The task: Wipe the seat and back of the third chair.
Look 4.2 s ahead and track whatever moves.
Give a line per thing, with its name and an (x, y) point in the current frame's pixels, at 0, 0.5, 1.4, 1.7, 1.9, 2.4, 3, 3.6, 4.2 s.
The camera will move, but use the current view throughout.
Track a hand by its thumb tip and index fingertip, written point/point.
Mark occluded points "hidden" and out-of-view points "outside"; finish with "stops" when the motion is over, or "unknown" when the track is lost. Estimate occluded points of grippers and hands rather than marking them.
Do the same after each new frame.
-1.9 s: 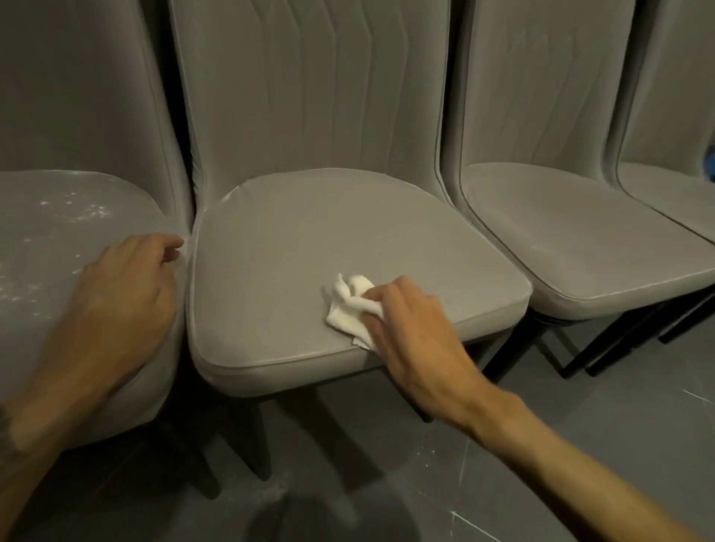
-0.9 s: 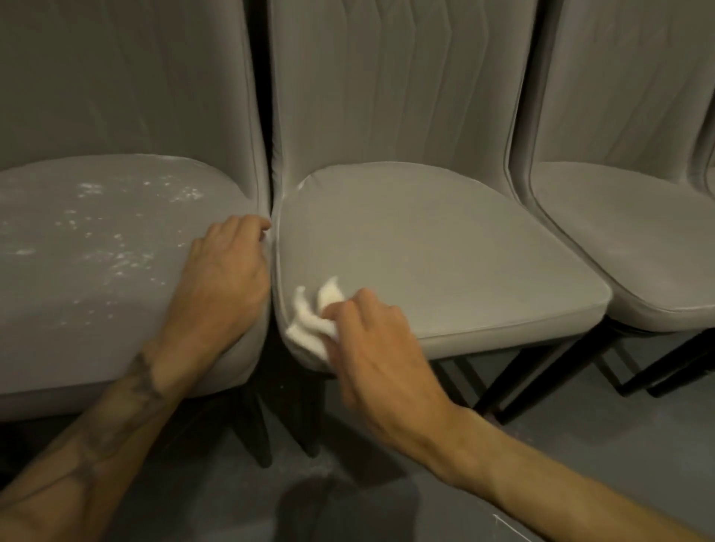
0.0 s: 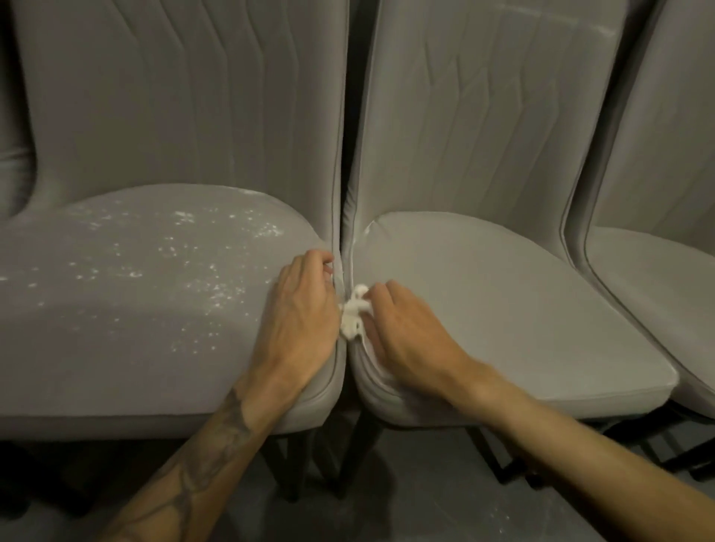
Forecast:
white cleaning cloth: (356, 312) (352, 253) (510, 249) (507, 238) (514, 244) (521, 244) (486, 226) (492, 221) (480, 220)
left hand: (329, 269)/(333, 260) (337, 276)/(340, 273) (358, 250)/(350, 246) (358, 253)/(352, 249) (363, 255)/(355, 247) stops
right hand: (364, 313)/(372, 311) (353, 241)/(364, 240) (523, 243)/(537, 241) (512, 252)/(525, 252) (516, 243)/(529, 248) (520, 233)/(534, 241) (486, 219)/(491, 226) (494, 210)/(496, 232) (482, 213)/(482, 223)

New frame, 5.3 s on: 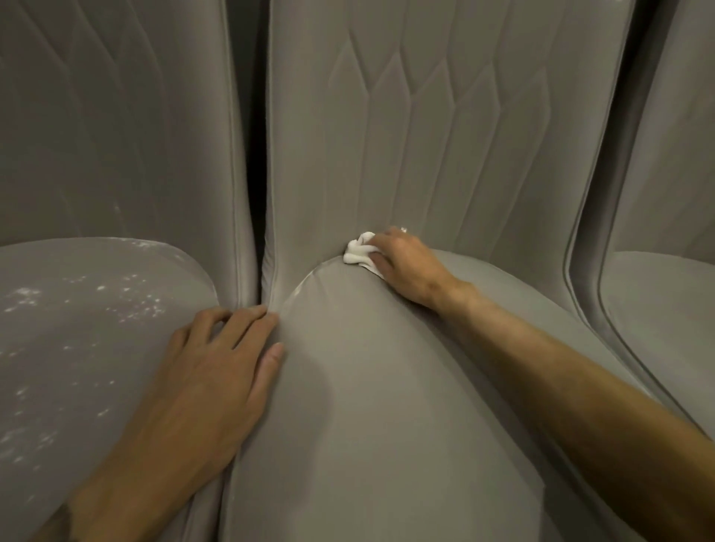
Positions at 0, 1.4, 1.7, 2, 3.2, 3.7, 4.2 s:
white cleaning cloth: (363, 251) (345, 255) (348, 258) (325, 275) (309, 283) (272, 338) (260, 459)
left hand: (274, 349)/(269, 323) (271, 348)/(270, 323) (270, 348)/(270, 321) (267, 347)/(269, 324) (247, 352)/(257, 342) (225, 365)/(235, 356) (201, 386)/(215, 378)
right hand: (371, 253)/(363, 255) (356, 255)/(351, 261) (360, 252)/(357, 263) (340, 270)/(335, 277) (325, 279)/(319, 286) (293, 346)/(279, 341) (271, 439)/(246, 431)

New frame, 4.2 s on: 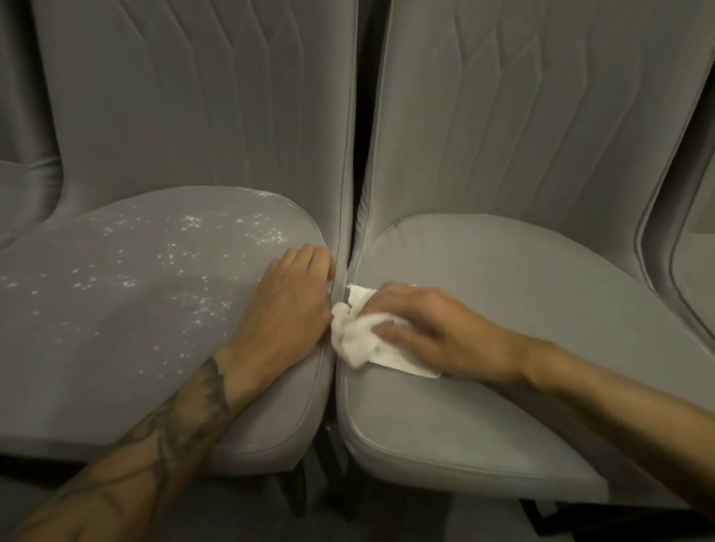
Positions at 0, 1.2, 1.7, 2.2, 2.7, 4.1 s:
white cleaning cloth: (368, 333) (417, 280) (570, 82) (655, 6) outside outside
left hand: (318, 289)/(329, 285) (382, 241)/(371, 226) (404, 124)/(390, 74) (419, 48)/outside (421, 44)/outside (430, 35)/outside
right hand: (377, 320)/(358, 315) (427, 267)/(416, 264) (590, 79)/(585, 71) (664, 19)/outside outside outside

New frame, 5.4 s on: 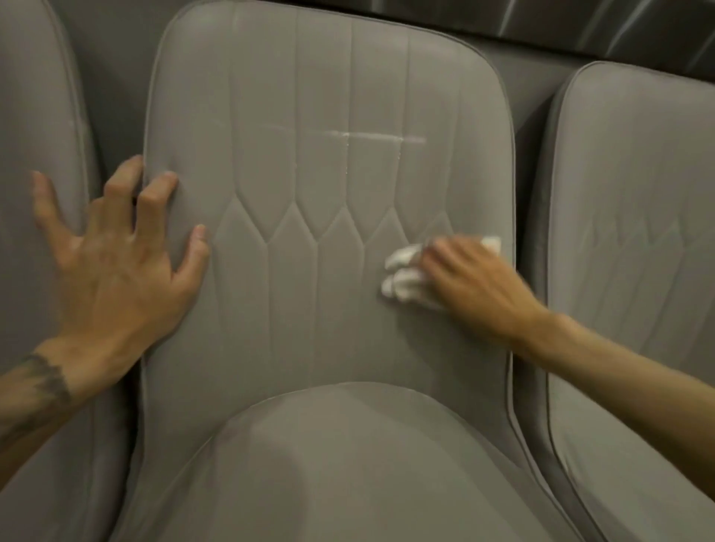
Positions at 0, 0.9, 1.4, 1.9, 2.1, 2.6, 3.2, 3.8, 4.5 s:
white cleaning cloth: (413, 275) (424, 87) (395, 93) (370, 127) (374, 86) (396, 61) (365, 160) (347, 328) (350, 302)
left hand: (197, 223)/(160, 176) (192, 226)/(154, 176) (197, 241)/(161, 174) (202, 248)/(171, 181) stops
right hand: (423, 283)/(420, 261) (429, 92)/(447, 80) (398, 110)/(417, 87) (373, 144)/(388, 128) (381, 97)/(394, 77) (405, 64)/(420, 43) (366, 183)/(382, 158) (361, 335)/(350, 324) (360, 315)/(357, 297)

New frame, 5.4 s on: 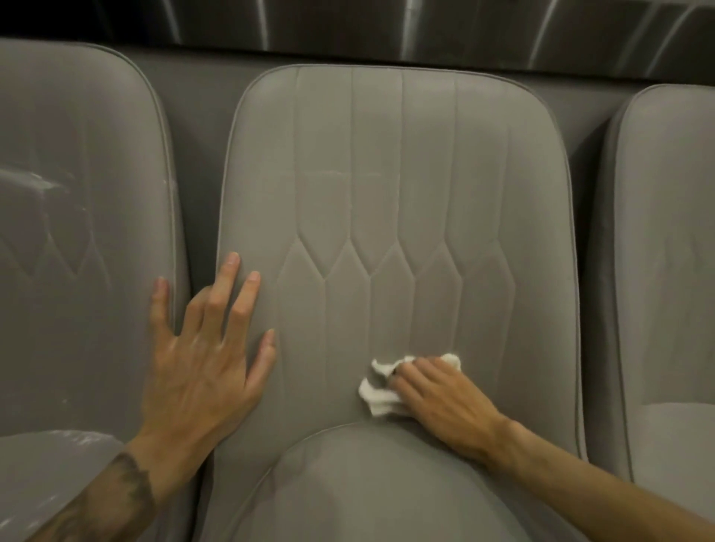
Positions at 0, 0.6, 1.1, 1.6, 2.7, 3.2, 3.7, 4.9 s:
white cleaning cloth: (388, 387) (363, 219) (341, 204) (338, 238) (347, 342) (336, 371) (302, 222) (308, 148)
left hand: (259, 330)/(240, 272) (261, 330)/(241, 272) (262, 331)/(242, 272) (260, 331)/(241, 272) (261, 330)/(241, 271) (261, 328)/(241, 271) (235, 305)/(223, 249) (225, 292)/(213, 236)
right hand: (402, 394)/(393, 384) (362, 232)/(377, 217) (344, 211)/(357, 190) (346, 244)/(352, 221) (349, 350)/(355, 337) (342, 371)/(343, 355) (306, 232)/(318, 224) (314, 155)/(332, 157)

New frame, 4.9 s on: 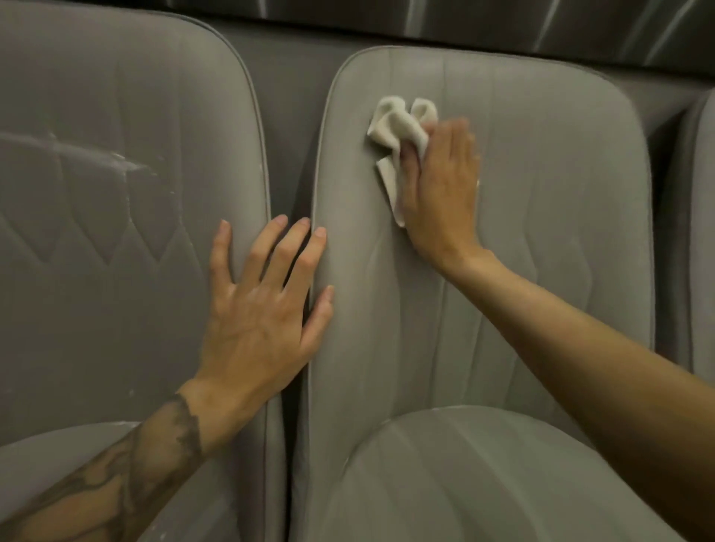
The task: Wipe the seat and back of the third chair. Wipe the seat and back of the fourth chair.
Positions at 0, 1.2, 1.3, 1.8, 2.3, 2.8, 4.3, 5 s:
white cleaning cloth: (400, 136) (388, 312) (397, 203) (330, 108) (306, 184) (312, 338) outside (197, 538)
left hand: (320, 284)/(307, 226) (320, 284)/(304, 224) (322, 285)/(306, 225) (316, 297)/(307, 242) (272, 349)/(258, 290) (259, 416)/(257, 356) outside outside
right hand: (410, 144)/(420, 147) (392, 319)/(395, 299) (406, 211)/(416, 191) (338, 107)/(350, 88) (308, 188)/(321, 150) (326, 347)/(327, 322) outside outside/(223, 512)

